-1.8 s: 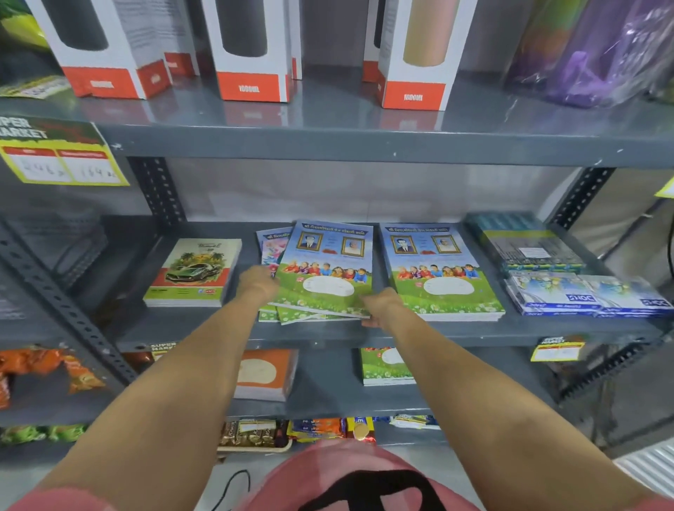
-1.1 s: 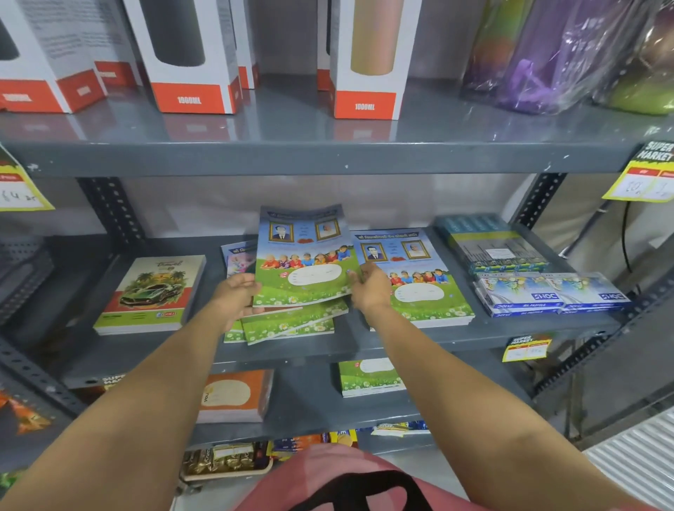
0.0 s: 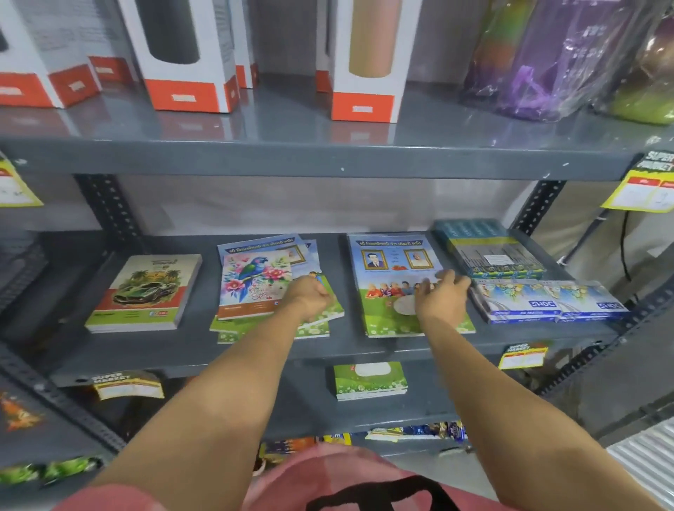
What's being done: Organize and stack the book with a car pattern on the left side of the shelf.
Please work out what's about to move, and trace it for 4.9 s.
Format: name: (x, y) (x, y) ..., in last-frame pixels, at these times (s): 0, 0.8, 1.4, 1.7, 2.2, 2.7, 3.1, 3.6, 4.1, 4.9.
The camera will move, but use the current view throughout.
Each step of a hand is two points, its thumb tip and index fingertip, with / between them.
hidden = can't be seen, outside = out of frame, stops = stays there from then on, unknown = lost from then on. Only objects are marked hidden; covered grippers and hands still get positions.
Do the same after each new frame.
parrot-pattern notebook: (255, 280) (250, 282) (157, 274) (150, 293) (143, 292) stops
blue-green children-pattern notebook: (300, 261) (300, 261) (300, 261) (300, 261) (300, 261) (285, 289) (312, 265) (407, 291) stops
green car-pattern notebook: hidden hidden hidden hidden hidden hidden (244, 299) (244, 299) (244, 299) (230, 297)
left hand: (334, 297)/(331, 301) (219, 305)/(217, 309) (116, 300)/(114, 298) (100, 327)/(99, 327) (175, 299)/(168, 285) (239, 307)/(240, 307) (277, 281)/(272, 272) (373, 314)/(367, 310) (299, 290)/(303, 284) (225, 313)/(225, 311)
right hand: (428, 280)/(439, 278) (285, 291)/(292, 297) (188, 294)/(198, 295) (183, 316)/(193, 318) (288, 281)/(298, 286) (326, 302)/(333, 301) (370, 276)/(370, 272) (469, 314)/(472, 314) (419, 288)/(425, 286) (286, 304)/(292, 310)

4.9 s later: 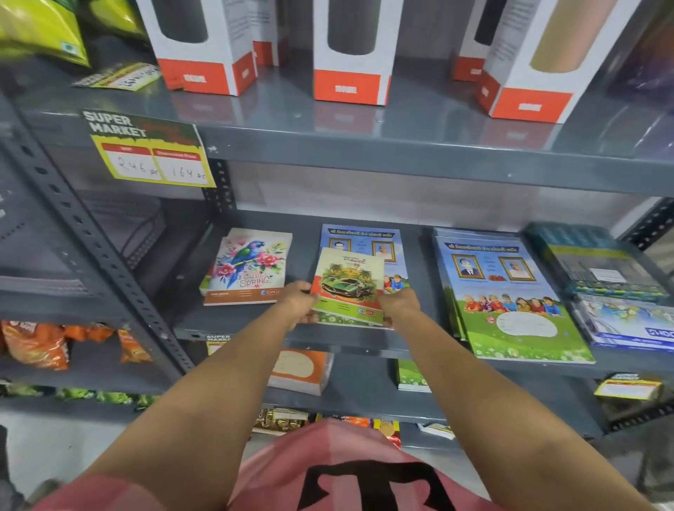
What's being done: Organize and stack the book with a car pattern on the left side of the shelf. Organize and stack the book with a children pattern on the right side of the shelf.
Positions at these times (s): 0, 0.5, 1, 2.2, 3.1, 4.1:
green car-pattern notebook: (349, 287) (275, 250) (243, 272) (251, 270) stops
blue-green children-pattern notebook: (379, 258) (379, 258) (379, 258) (365, 270) (510, 302) (529, 310)
left hand: (319, 294)/(317, 292) (245, 264)/(247, 257) (217, 286)/(217, 280) (316, 280)/(325, 277) (471, 320)/(464, 328) (521, 383)/(468, 305)
right hand: (375, 293)/(381, 301) (316, 263)/(318, 261) (294, 277)/(296, 277) (405, 293)/(410, 295) (573, 330)/(587, 338) (557, 393)/(583, 311)

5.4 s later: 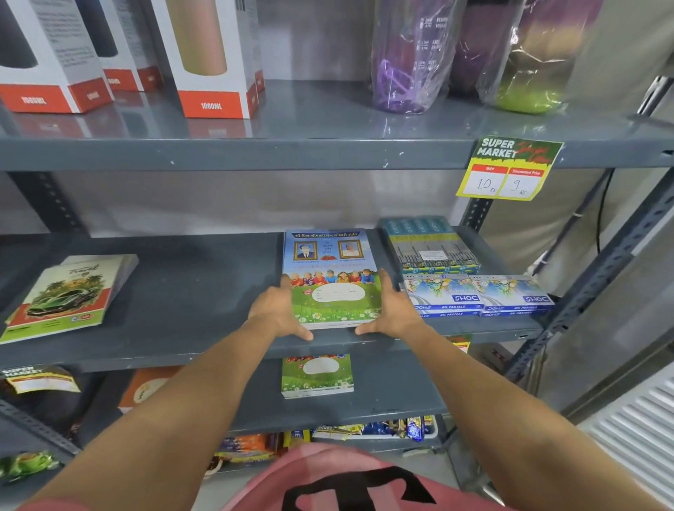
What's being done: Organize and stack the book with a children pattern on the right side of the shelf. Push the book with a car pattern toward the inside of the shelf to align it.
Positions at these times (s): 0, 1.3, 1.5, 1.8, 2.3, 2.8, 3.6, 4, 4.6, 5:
left hand: (315, 340)/(288, 285) (286, 210)/(301, 233) (295, 213)/(294, 235) (322, 263)/(294, 264) (322, 342)/(286, 272) (310, 335)/(278, 267) (285, 336)/(262, 296) (173, 322)/(158, 290) (38, 355)/(12, 290) (29, 342)/(20, 291)
right hand: (353, 334)/(379, 269) (354, 335)/(374, 286) (357, 340)/(374, 288) (361, 339)/(380, 273) (349, 337)/(381, 267) (353, 330)/(379, 263) (334, 331)/(351, 258) (215, 342)/(242, 278) (64, 342)/(102, 273) (66, 334)/(102, 269)

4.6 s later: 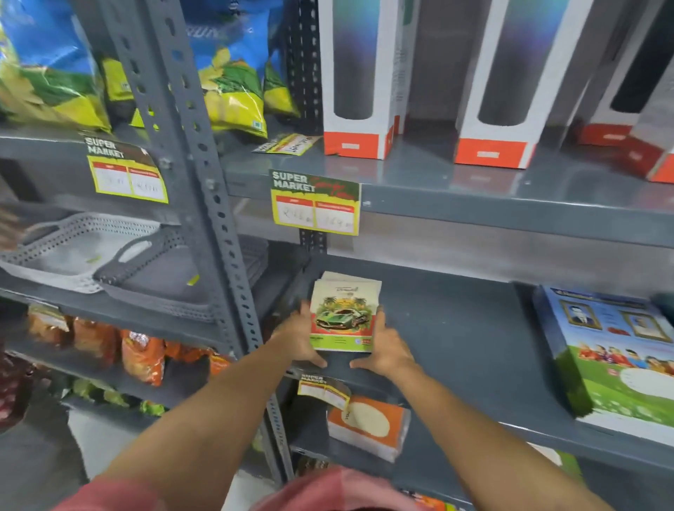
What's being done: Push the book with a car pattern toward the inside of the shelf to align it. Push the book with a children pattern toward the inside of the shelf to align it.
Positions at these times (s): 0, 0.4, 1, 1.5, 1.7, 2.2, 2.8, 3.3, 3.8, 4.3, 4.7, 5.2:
green car-pattern notebook: (343, 315) (337, 307) (341, 301) (346, 307) (346, 306) (345, 305) stops
left hand: (325, 367)/(303, 299) (316, 351)/(306, 300) (317, 344)/(308, 301) (334, 346)/(311, 280) (337, 345)/(312, 278) (338, 345)/(312, 294) (328, 347)/(311, 324) (328, 350)/(304, 311) (374, 381)/(350, 337) (478, 345)/(444, 320) (576, 339)/(533, 317) (584, 345)/(560, 345)
right hand: (350, 363)/(379, 302) (345, 352)/(376, 296) (352, 346)/(374, 293) (377, 264)/(385, 268) (354, 261)/(365, 266) (351, 259)/(368, 259) (344, 346)/(355, 330) (355, 360)/(379, 334) (438, 411)/(461, 387) (558, 367)/(582, 366) (662, 357)/outside outside

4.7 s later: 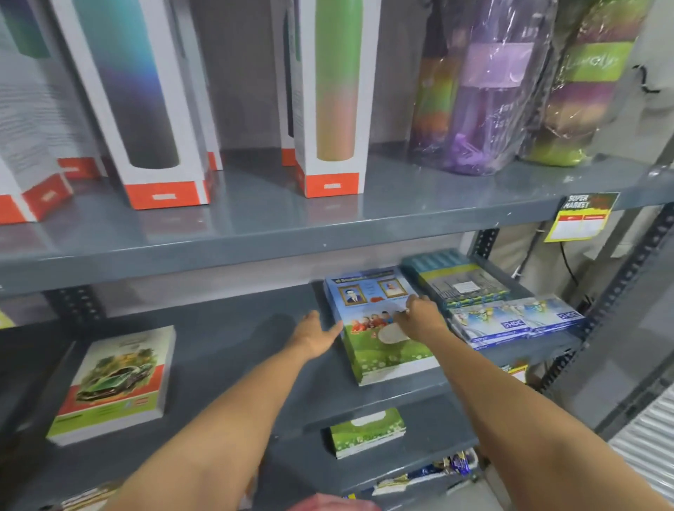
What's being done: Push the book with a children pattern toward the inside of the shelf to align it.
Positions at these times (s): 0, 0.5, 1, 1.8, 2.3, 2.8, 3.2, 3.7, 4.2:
green car-pattern notebook: (114, 382) (114, 382) (114, 382) (114, 382) (114, 382) (120, 380) (121, 380) (184, 361) (195, 359)
blue-green children-pattern notebook: (379, 322) (388, 321) (379, 322) (324, 331) (330, 330) stops
left hand: (341, 322)/(316, 313) (355, 321)/(345, 326) (342, 331)/(339, 330) (281, 343)/(279, 344) (145, 346)/(148, 347) (89, 386)/(85, 400) (84, 395)/(83, 400) (155, 378)/(153, 382) (167, 377)/(166, 380)
right hand: (395, 311)/(412, 306) (421, 309)/(421, 315) (413, 317)/(415, 327) (359, 326)/(364, 332) (243, 343)/(254, 336) (149, 379)/(156, 391) (153, 387)/(154, 399) (220, 374)/(215, 382) (231, 368)/(231, 372)

